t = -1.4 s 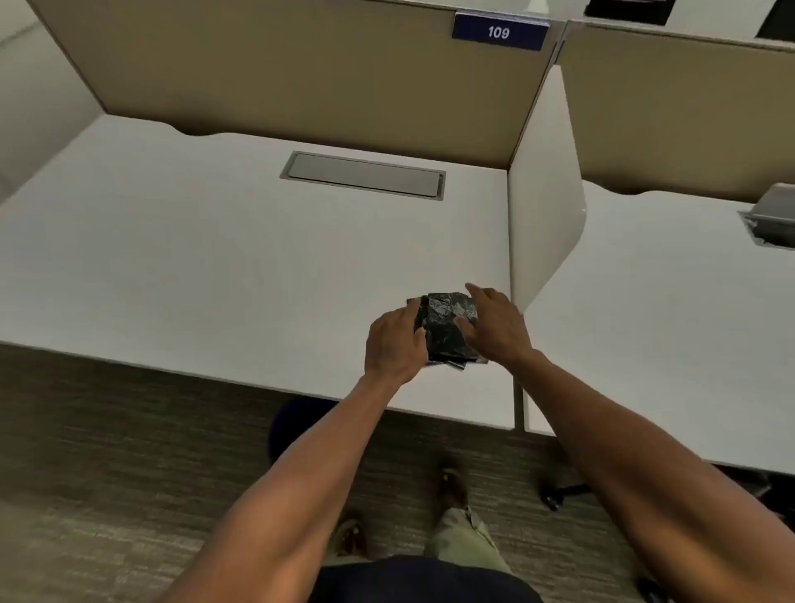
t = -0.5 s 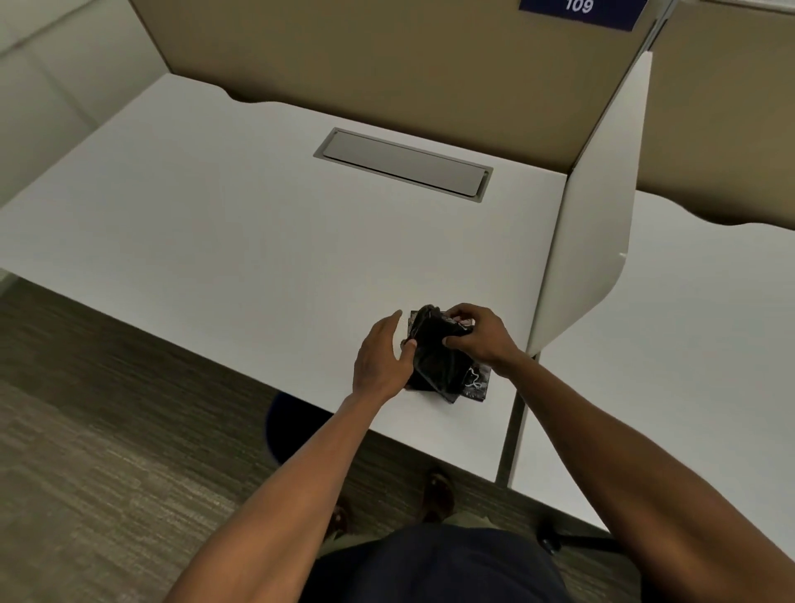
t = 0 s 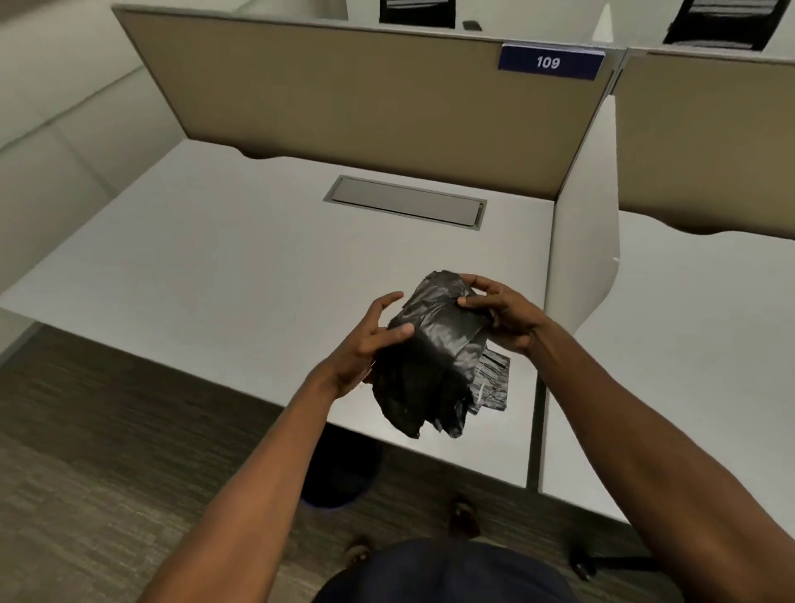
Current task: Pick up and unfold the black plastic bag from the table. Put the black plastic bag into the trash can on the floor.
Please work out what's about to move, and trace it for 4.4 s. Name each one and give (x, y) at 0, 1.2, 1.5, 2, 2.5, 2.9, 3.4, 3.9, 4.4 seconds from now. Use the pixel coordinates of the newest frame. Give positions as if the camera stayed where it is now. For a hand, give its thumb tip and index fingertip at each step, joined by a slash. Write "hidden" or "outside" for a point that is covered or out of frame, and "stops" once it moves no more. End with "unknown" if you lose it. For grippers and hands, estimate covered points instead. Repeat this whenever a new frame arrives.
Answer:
black plastic trash bag: (432, 352) (311, 427) (326, 437) outside outside outside outside (192, 552) outside
left hand: (418, 328)/(407, 297) (230, 425)/(255, 381) (192, 484)/(200, 432) outside/(275, 548) outside/(173, 592) outside (148, 582)/(154, 572) (103, 587)/(111, 574) (115, 515)/(129, 514)
right hand: (457, 307)/(446, 283) (398, 376)/(392, 367) (454, 400)/(447, 387) (285, 500)/(292, 486) (294, 584)/(321, 546) (324, 500)/(326, 492) (231, 545)/(265, 504) outside outside

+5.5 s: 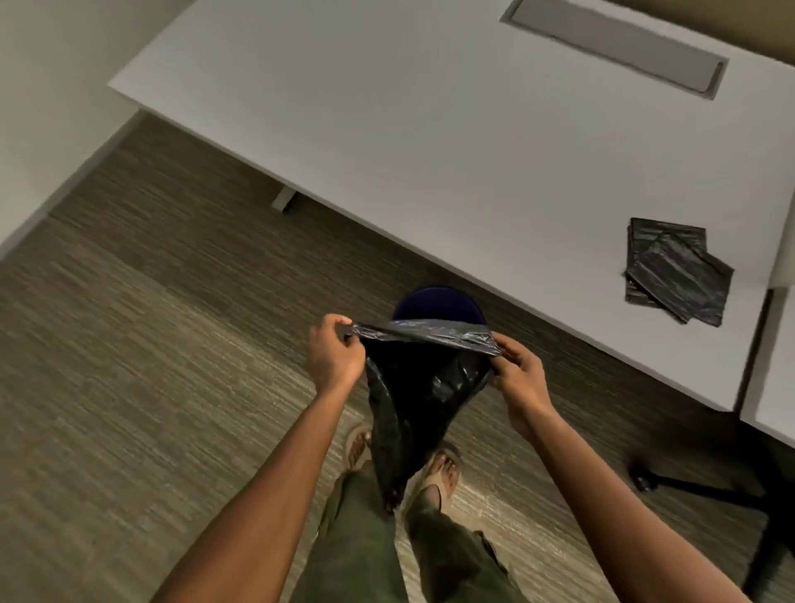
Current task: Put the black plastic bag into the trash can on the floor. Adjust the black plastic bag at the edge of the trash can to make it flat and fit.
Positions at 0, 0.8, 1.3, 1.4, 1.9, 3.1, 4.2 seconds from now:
black plastic trash bag: (419, 388) (434, 332) (432, 340) (428, 343) (423, 371) (442, 317) (437, 326)
left hand: (352, 337)/(350, 325) (379, 322)/(386, 310) (368, 344)/(371, 342) (365, 354)/(368, 353) (362, 351)/(365, 346) (401, 291)/(399, 280) (396, 302)/(403, 294)
right hand: (484, 354)/(475, 336) (475, 337)/(477, 317) (462, 372)/(457, 363) (459, 380)/(454, 374) (474, 361)/(473, 350) (490, 307)/(485, 302) (452, 290)/(460, 288)

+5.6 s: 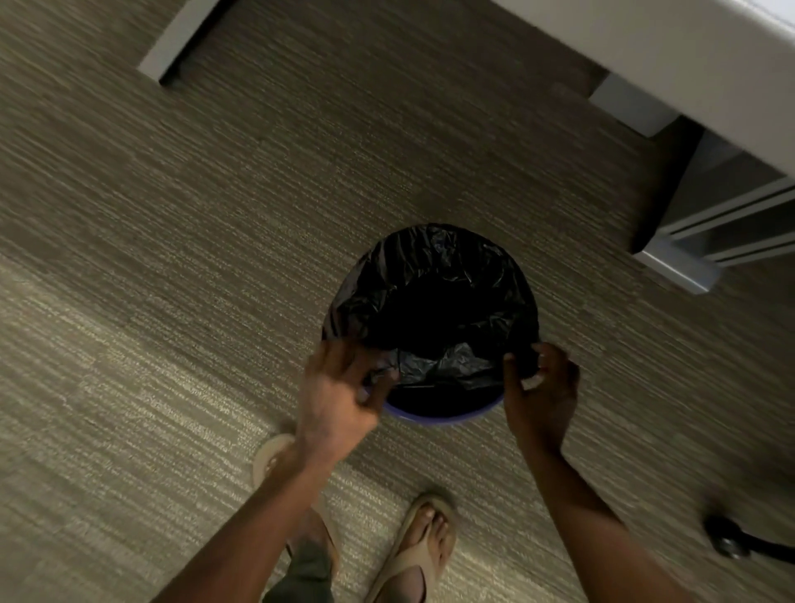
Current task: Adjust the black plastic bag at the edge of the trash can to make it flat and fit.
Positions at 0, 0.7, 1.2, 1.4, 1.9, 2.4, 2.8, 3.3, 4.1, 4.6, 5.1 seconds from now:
black plastic trash bag: (435, 311) (436, 325) (434, 322) (434, 322) (435, 322) (435, 322) (436, 325) (441, 325) (438, 323) (387, 254) (315, 196)
round blue trash can: (436, 328) (436, 328) (436, 328) (436, 328) (436, 328) (436, 328) (436, 328) (436, 328) (437, 325) (381, 254) (308, 195)
left hand: (390, 372)/(379, 347) (361, 461)/(381, 437) (328, 409)/(333, 390) (320, 344)/(334, 334) (310, 314)/(320, 314) (313, 310)/(315, 310) (389, 396)/(349, 351) (430, 261)/(403, 224) (360, 347)/(361, 344) (299, 300)/(301, 285) (239, 240)/(245, 230)
right hand: (512, 361)/(534, 351) (500, 410)/(515, 386) (522, 390)/(526, 378) (548, 347)/(551, 334) (552, 317)/(546, 313) (545, 319)/(558, 318) (472, 404)/(519, 361) (511, 367)/(519, 355) (498, 378)/(502, 363) (441, 317)/(450, 294) (373, 242)/(387, 228)

